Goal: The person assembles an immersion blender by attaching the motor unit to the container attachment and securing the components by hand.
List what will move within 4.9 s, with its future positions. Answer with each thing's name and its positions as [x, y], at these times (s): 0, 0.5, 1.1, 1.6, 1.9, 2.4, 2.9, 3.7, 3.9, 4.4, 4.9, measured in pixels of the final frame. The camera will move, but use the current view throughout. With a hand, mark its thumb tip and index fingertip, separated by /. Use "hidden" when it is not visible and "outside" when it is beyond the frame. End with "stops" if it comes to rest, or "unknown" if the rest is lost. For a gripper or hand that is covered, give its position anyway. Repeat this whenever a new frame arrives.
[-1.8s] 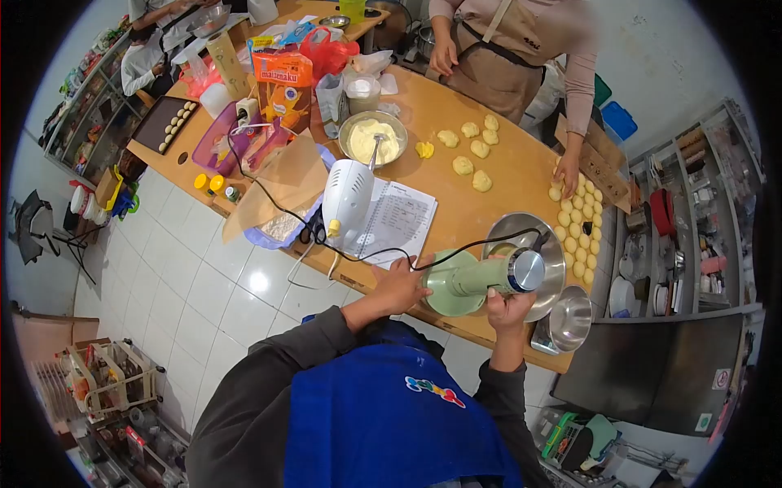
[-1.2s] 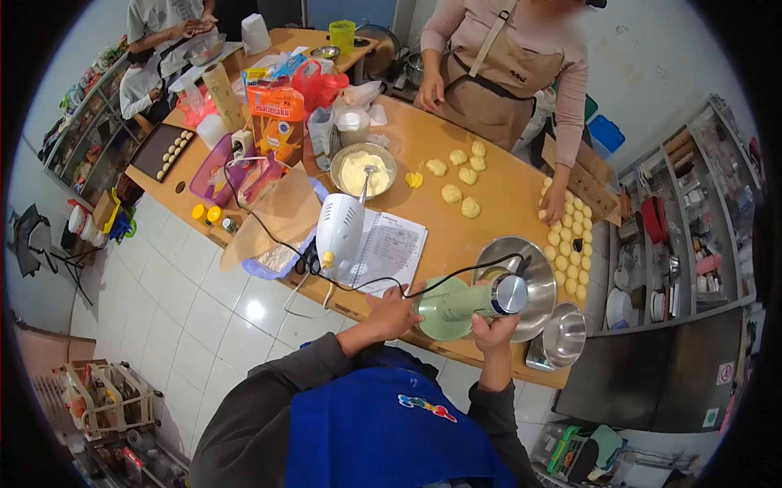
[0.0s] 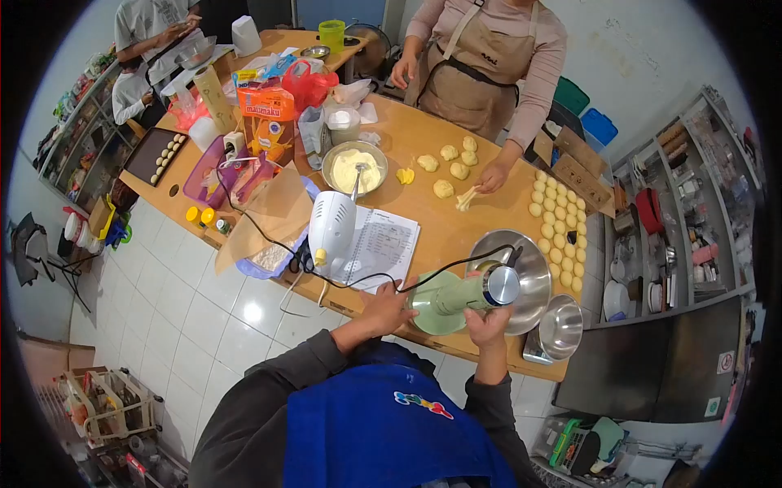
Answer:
green immersion blender with clear container: [462, 295] [455, 289] [459, 286] [449, 295] [447, 297] [445, 299] [460, 318] [440, 294] [439, 297] [450, 306] [454, 308]
left hand: [415, 314]/[416, 279] [393, 293]/[389, 279] [391, 318]/[393, 321] [362, 336]/[363, 336] [365, 355]/[364, 338] [369, 339]/[364, 340] [384, 300]/[409, 312] [389, 289]/[419, 303] [389, 292]/[415, 303] [405, 293]/[419, 304] [400, 297]/[415, 307]
right hand: [466, 308]/[481, 278] [464, 271]/[480, 257] [493, 245]/[501, 242] [542, 235]/[523, 232] [546, 244]/[525, 233] [556, 267]/[539, 237] [484, 325]/[506, 265] [447, 298]/[455, 255] [444, 301]/[453, 261] [458, 316]/[468, 279] [465, 320]/[480, 281]

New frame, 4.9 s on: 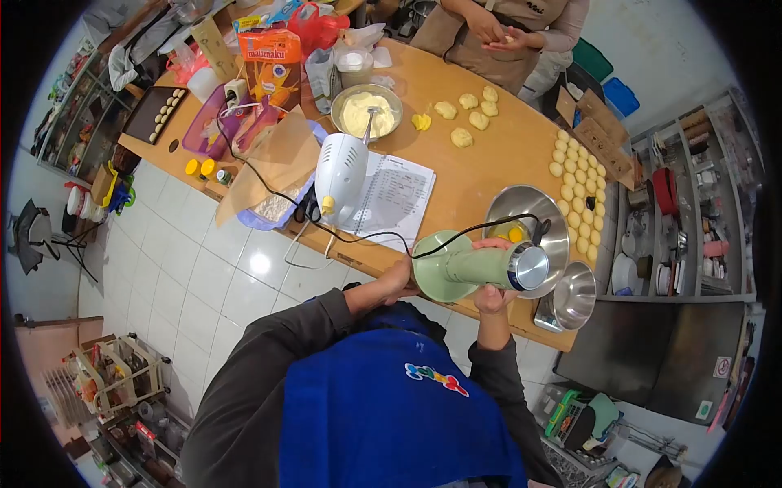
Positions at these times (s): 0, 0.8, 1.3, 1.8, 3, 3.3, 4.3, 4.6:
left hand: [412, 251]/[427, 262] [418, 268]/[421, 266] [444, 299]/[434, 237] [458, 294]/[454, 241] [459, 285]/[451, 240] stops

